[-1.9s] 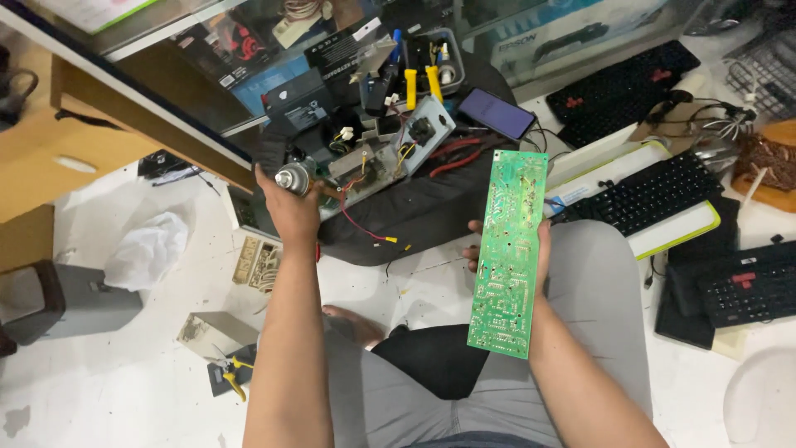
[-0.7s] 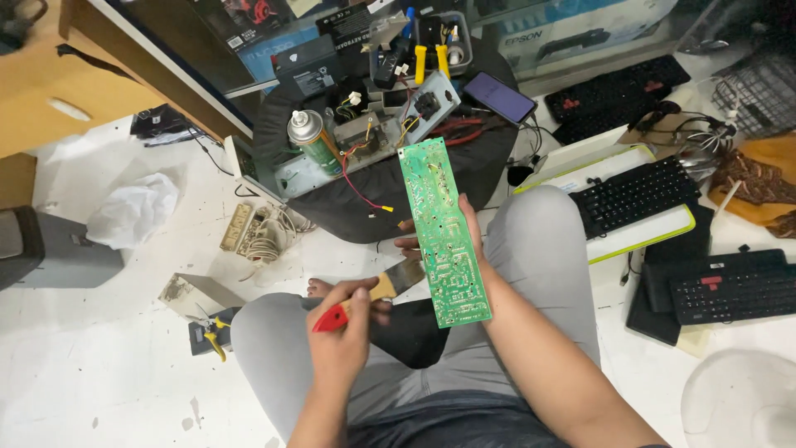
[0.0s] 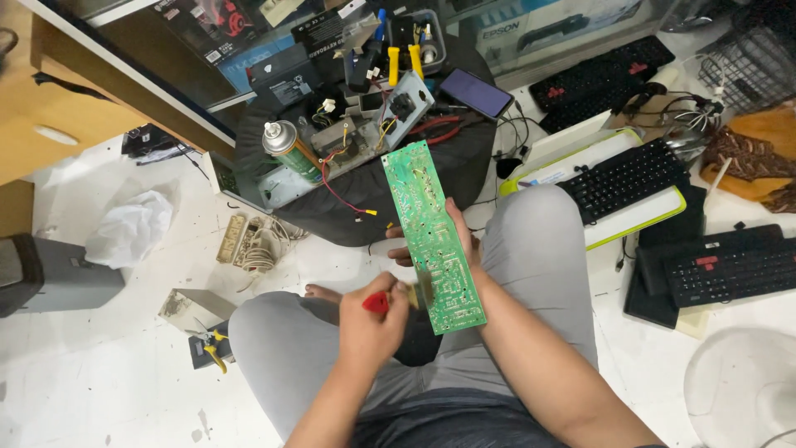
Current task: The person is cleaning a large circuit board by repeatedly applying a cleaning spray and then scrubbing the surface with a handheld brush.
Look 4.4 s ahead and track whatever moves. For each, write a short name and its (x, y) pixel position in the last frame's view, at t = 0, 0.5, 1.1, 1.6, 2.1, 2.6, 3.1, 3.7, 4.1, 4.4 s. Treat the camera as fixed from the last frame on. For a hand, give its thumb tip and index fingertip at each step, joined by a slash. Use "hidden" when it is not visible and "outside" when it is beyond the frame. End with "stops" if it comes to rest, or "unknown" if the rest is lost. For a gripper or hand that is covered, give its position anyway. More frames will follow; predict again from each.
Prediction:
green circuit board: (434, 236) (434, 239) (430, 248) (424, 255) (423, 248) (430, 245) (427, 257) (400, 273) (380, 271) (373, 273)
red-tipped paintbrush: (398, 297) (411, 312) (408, 285) (402, 256) (425, 310) (427, 334) (393, 282) (398, 321) (422, 370) (374, 341)
left hand: (401, 288)/(406, 294) (417, 304)/(418, 317) (403, 273)/(413, 282) (403, 251)/(406, 256) (433, 305)/(431, 318) (429, 323)/(432, 330) (394, 277)/(396, 275) (407, 328)/(406, 324) (418, 361)/(421, 367) (381, 337)/(385, 333)
right hand: (458, 194)/(403, 215) (456, 198)/(405, 211) (446, 204)/(397, 221) (416, 215)/(405, 210) (434, 210)/(391, 215) (443, 207)/(394, 204) (430, 207)/(383, 222) (396, 229)/(354, 239) (381, 237)/(342, 244) (373, 234)/(334, 243)

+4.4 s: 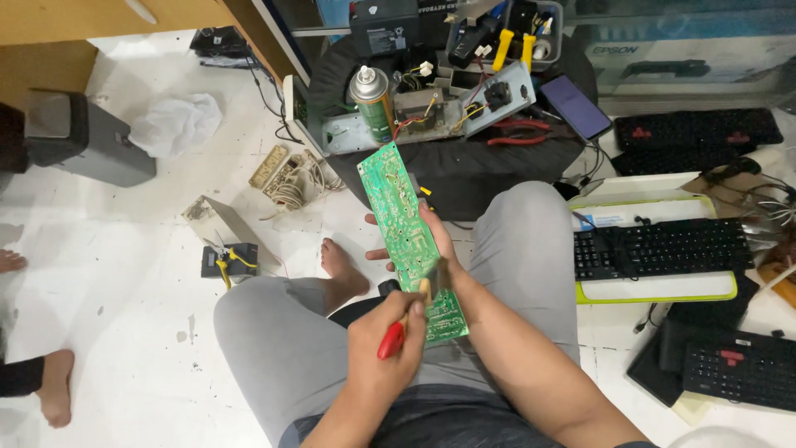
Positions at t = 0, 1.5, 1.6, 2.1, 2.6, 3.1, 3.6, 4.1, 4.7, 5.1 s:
green circuit board: (413, 243) (497, 229) (503, 228) (516, 236) (502, 238) (481, 243) (428, 256) (415, 252) (473, 242) (502, 260)
red-tipped paintbrush: (413, 309) (456, 316) (453, 338) (475, 325) (483, 323) (461, 264) (360, 251) (376, 275) (474, 259) (519, 271)
left hand: (419, 308)/(424, 305) (445, 310)/(445, 317) (446, 330)/(433, 344) (464, 312)/(466, 326) (473, 310)/(475, 320) (449, 250)/(448, 237) (379, 213)/(391, 213) (407, 257)/(412, 254) (466, 247)/(469, 241) (471, 252)/(476, 257)
right hand: (427, 204)/(382, 201) (531, 198)/(483, 174) (538, 199)/(491, 173) (552, 207)/(507, 178) (533, 205)/(486, 182) (512, 206)/(460, 190) (443, 224)/(421, 226) (419, 219)/(376, 207) (488, 216)/(453, 194) (525, 215)/(473, 205)

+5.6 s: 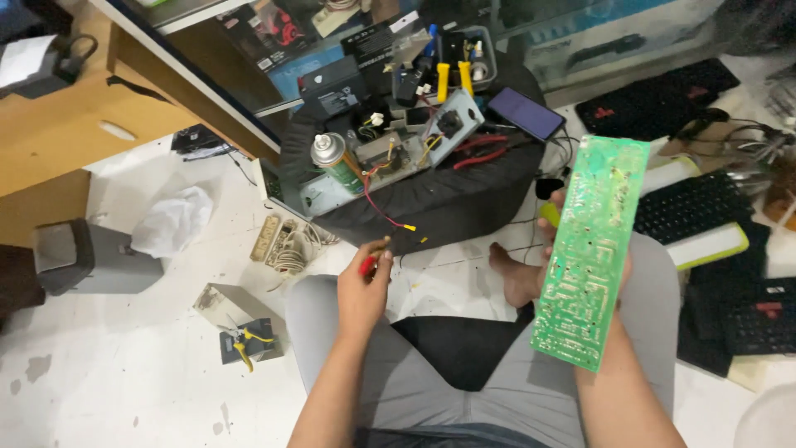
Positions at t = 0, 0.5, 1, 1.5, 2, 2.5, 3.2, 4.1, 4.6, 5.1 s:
green circuit board: (592, 253) (527, 252) (534, 261) (484, 257) (459, 270) (476, 277) (484, 279) (497, 270) (491, 268) (474, 276)
green aerosol spray can: (338, 163) (338, 163) (320, 167) (401, 324) (414, 289) (410, 277) (384, 239) (340, 160) stops
red-tipped paintbrush: (374, 258) (326, 186) (332, 179) (332, 179) (332, 179) (332, 179) (332, 179) (335, 205) (353, 269) (432, 337)
left hand: (385, 256)/(386, 246) (349, 223)/(331, 208) (343, 170)/(292, 154) (416, 334)/(402, 276) (434, 315)/(436, 259) (426, 310)/(435, 256) (404, 241)/(382, 176) (352, 218)/(324, 216) (357, 291)/(354, 280) (447, 340)/(445, 332)
right hand: (623, 224)/(575, 196) (547, 230)/(512, 204) (583, 225)/(513, 209) (513, 222)/(458, 214) (474, 234)/(428, 227) (498, 225)/(443, 238) (512, 233)/(455, 235) (532, 230)/(472, 225) (517, 230)/(468, 218) (487, 235)/(437, 237)

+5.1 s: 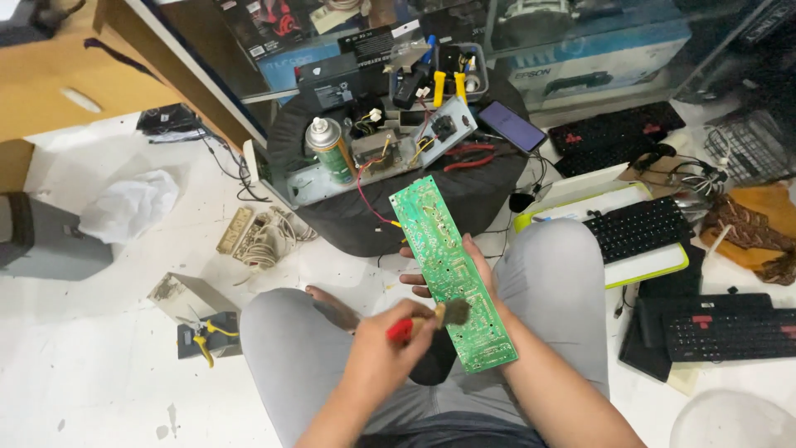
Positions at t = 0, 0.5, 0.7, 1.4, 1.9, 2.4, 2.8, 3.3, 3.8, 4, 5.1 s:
green circuit board: (453, 274) (460, 284) (462, 283) (447, 292) (418, 287) (431, 285) (454, 280) (466, 277) (455, 278) (446, 274) (441, 282)
red-tipped paintbrush: (428, 320) (402, 278) (445, 330) (463, 340) (413, 323) (377, 284) (405, 261) (450, 293) (468, 365) (398, 288) (408, 293)
left hand: (432, 330)/(430, 323) (401, 272)/(409, 276) (449, 326)/(449, 336) (468, 339)/(468, 349) (412, 321)/(417, 326) (380, 286)/(380, 276) (412, 264)/(417, 267) (455, 300)/(453, 293) (472, 364)/(466, 372) (403, 294)/(403, 283) (410, 295)/(413, 291)
right hand: (467, 234)/(418, 235) (484, 239)/(430, 244) (481, 244)/(427, 242) (462, 249)/(416, 245) (409, 295)/(387, 245) (437, 247)/(391, 243) (448, 251)/(422, 242) (452, 261)/(437, 236) (458, 250)/(428, 235) (442, 246)/(411, 234) (442, 252)/(409, 240)

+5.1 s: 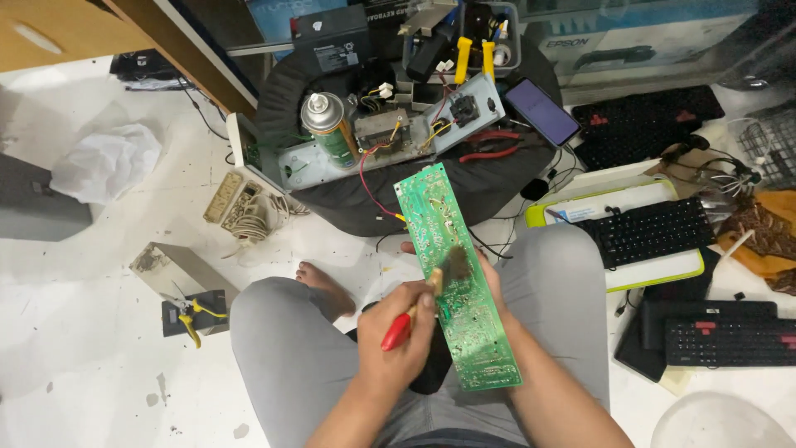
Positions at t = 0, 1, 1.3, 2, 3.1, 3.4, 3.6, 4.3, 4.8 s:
green circuit board: (458, 276) (494, 261) (488, 263) (473, 251) (424, 273) (430, 271) (434, 273) (471, 261) (475, 270)
green aerosol spray can: (330, 128) (330, 128) (330, 128) (307, 162) (376, 293) (368, 278) (387, 275) (315, 134) (323, 126)
red-tipped paintbrush: (427, 296) (294, 164) (303, 163) hidden (298, 173) stops
left hand: (429, 300)/(433, 295) (314, 193)/(305, 171) (326, 183)/(307, 161) (334, 174)/(264, 143) (393, 313)/(385, 252) (379, 293)/(375, 233) (397, 297)/(402, 233) (337, 139)/(262, 91) (310, 177)/(279, 169)
right hand: (462, 244)/(425, 227) (504, 236)/(474, 210) (498, 236)/(461, 214) (507, 212)/(437, 208) (434, 240)/(403, 239) (439, 236)/(438, 236) (451, 227)/(419, 238) (503, 217)/(440, 212) (505, 226)/(445, 218)

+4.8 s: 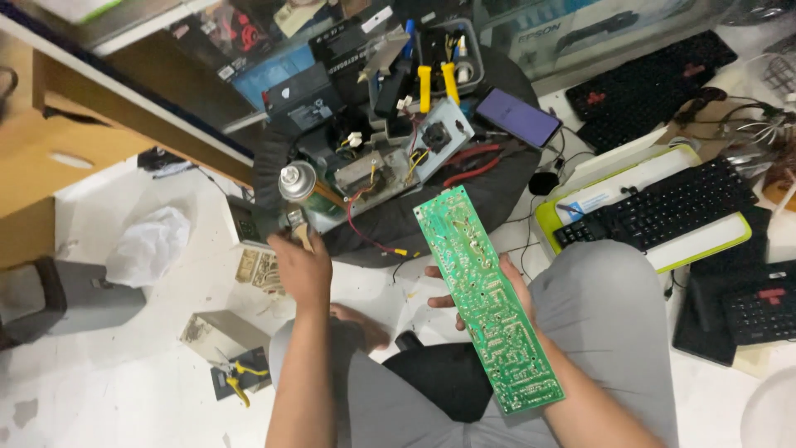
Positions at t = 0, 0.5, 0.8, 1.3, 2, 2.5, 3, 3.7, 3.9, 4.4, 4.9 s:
green circuit board: (488, 300) (480, 295) (455, 305) (432, 324) (454, 330) (468, 331) (455, 333) (416, 345) (402, 352) (393, 357) (437, 343)
red-tipped paintbrush: (300, 229) (315, 279) (335, 353) (336, 318) (406, 318) (391, 301) (446, 394) (299, 371) (402, 436) (300, 382) (355, 350)
left hand: (314, 233)/(283, 232) (328, 295)/(332, 288) (343, 365)/(347, 359) (354, 334)/(342, 302) (409, 342)/(424, 330) (401, 316)/(398, 286) (452, 407)/(463, 383) (304, 373)/(305, 351) (404, 437)/(408, 445) (291, 380)/(300, 369) (360, 353)/(360, 338)
right hand: (510, 250)/(448, 251) (501, 248)/(448, 236) (471, 258)/(410, 257) (434, 280)/(397, 299) (454, 299)/(418, 307) (466, 299)/(424, 295) (448, 298)/(410, 290) (395, 321)/(362, 313) (381, 335)/(349, 321) (373, 365)/(341, 330) (426, 304)/(387, 300)

